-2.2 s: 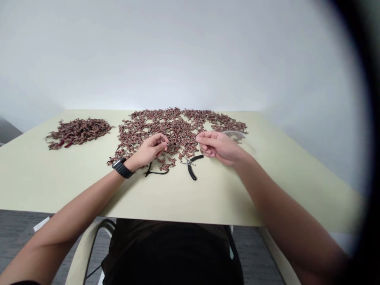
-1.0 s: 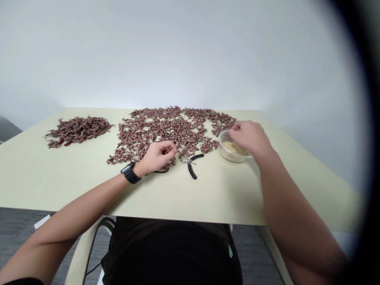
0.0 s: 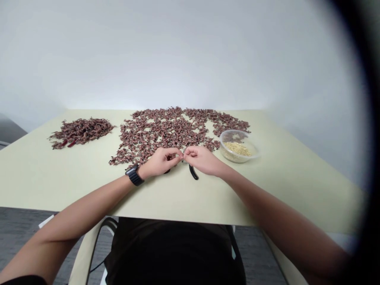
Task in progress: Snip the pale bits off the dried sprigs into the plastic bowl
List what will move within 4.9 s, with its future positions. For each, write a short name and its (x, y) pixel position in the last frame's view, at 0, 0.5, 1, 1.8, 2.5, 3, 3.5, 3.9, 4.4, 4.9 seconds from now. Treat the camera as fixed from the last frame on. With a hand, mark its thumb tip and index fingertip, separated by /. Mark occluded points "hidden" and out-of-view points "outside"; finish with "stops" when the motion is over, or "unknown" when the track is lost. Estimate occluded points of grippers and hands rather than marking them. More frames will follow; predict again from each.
left hand: (182, 158)/(183, 161) (183, 156)/(186, 153) (184, 156)/(187, 151) (184, 158)/(189, 149) (183, 158)/(189, 143) (183, 158)/(188, 142) (180, 157)/(186, 144) (179, 155)/(188, 147) (180, 157)/(188, 149) (180, 156)/(187, 150)
right hand: (185, 158)/(187, 161) (184, 154)/(186, 157) (183, 156)/(184, 159) (183, 156)/(183, 158) (184, 154)/(183, 156) (183, 153)/(183, 151) (180, 156)/(178, 151) (180, 156)/(180, 154) stops

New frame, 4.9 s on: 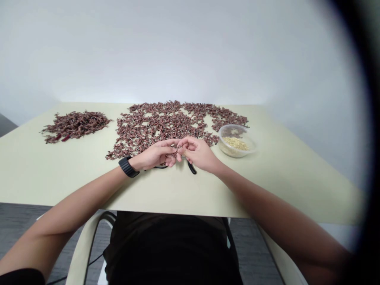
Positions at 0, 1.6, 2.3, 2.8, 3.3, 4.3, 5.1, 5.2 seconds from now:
small reddish-brown sprig: (178, 150) (177, 146) (177, 142) (175, 142) (177, 143) (178, 142) (178, 145) (179, 146)
left hand: (178, 150)/(185, 144) (177, 147)/(177, 146) (178, 141)/(179, 146) (175, 138)/(176, 143) (177, 140)/(179, 145) (178, 144)/(179, 147) (180, 146)/(180, 148) (183, 149)/(182, 150)
right hand: (177, 148)/(179, 148) (230, 128)/(228, 128) (182, 144)/(186, 143) (183, 146)/(187, 142) (181, 145)/(187, 143) (183, 151)/(185, 154) (183, 146)/(182, 148) (182, 146)/(181, 148)

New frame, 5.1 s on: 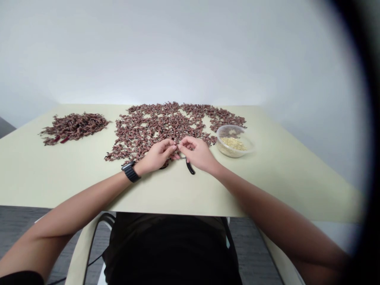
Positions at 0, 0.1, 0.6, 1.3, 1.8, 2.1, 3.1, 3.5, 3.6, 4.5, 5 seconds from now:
left hand: (178, 147)/(179, 149) (181, 150)/(181, 151) (180, 154)/(179, 152) (177, 155)/(178, 153) (179, 153)/(180, 154) (178, 152)/(178, 155) (178, 150)/(177, 154) (177, 153)/(180, 148) stops

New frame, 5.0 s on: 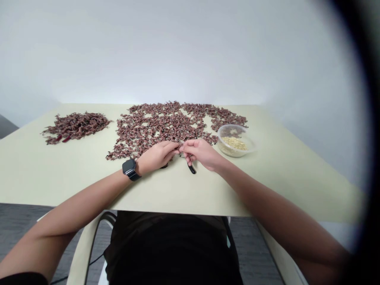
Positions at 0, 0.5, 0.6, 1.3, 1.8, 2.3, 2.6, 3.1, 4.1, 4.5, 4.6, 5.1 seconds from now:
black-handled pliers: (191, 166) (191, 166) (191, 166) (191, 166) (191, 166) (190, 159) (193, 156) (183, 138) (179, 142) (180, 145) (179, 145) (183, 145)
small reddish-brown sprig: (179, 147) (180, 148) (180, 148) (180, 148) (179, 148) (172, 140) (164, 138) (175, 142) hidden hidden hidden hidden
left hand: (178, 152)/(181, 150) (179, 151)/(179, 153) (179, 151)/(180, 153) (178, 151)/(179, 153) (178, 152)/(180, 152) (173, 142)/(172, 142) (167, 138)/(165, 140) (176, 144)/(177, 148) (181, 151)/(177, 155) (183, 152)/(176, 159) (183, 152)/(176, 160) (183, 151)/(181, 154)
right hand: (181, 150)/(183, 153) (182, 149)/(182, 153) (182, 149)/(183, 153) (182, 149)/(184, 155) (182, 150)/(184, 156) (186, 162)/(198, 164) (194, 157)/(200, 160) (194, 128)/(195, 140) (177, 154)/(179, 136) (179, 152)/(180, 140) (179, 152)/(180, 141) (178, 151)/(182, 149)

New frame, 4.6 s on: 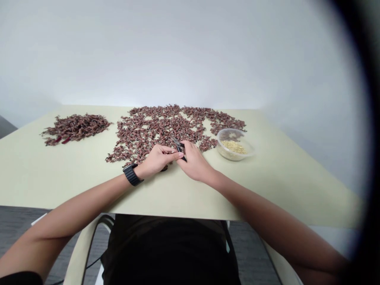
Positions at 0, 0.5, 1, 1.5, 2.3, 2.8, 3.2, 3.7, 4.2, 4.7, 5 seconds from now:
left hand: (183, 156)/(176, 163) (183, 155)/(181, 157) (182, 155)/(181, 158) (167, 142)/(173, 145) (173, 143)/(181, 137) (172, 144)/(181, 137) (173, 145)/(181, 140) (171, 144)/(175, 147) (172, 144)/(177, 151) (171, 147)/(178, 144) (171, 143)/(175, 142)
right hand: (179, 156)/(180, 144) (178, 154)/(182, 152) (178, 157)/(183, 154) (181, 150)/(187, 148) (182, 155)/(186, 157) (182, 155)/(184, 156) (183, 152)/(185, 158) (182, 155)/(187, 154) (183, 156)/(185, 152) (182, 151)/(182, 160) (181, 153)/(186, 155)

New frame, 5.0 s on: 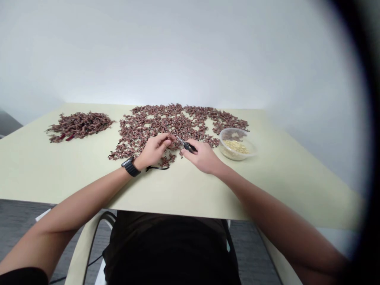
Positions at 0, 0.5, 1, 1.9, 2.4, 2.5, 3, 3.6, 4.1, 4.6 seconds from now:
black-handled pliers: (188, 146) (185, 149) (183, 148) (186, 149) (185, 150) (185, 150) (179, 147) (186, 148) (184, 150) (183, 150)
left hand: (173, 141)/(177, 140) (174, 143)/(180, 150) (174, 144)/(178, 144) (173, 142)/(178, 149) (174, 143)/(179, 148) (174, 143)/(181, 146) (174, 145)/(178, 143) (174, 142)/(179, 141) stops
right hand: (183, 151)/(188, 153) (183, 155)/(185, 152) (180, 153)/(183, 157) (183, 154)/(188, 152) (182, 155)/(186, 153) (182, 155)/(185, 153) (176, 152)/(181, 158) (181, 153)/(184, 152) (181, 154)/(182, 149) (179, 155)/(179, 150)

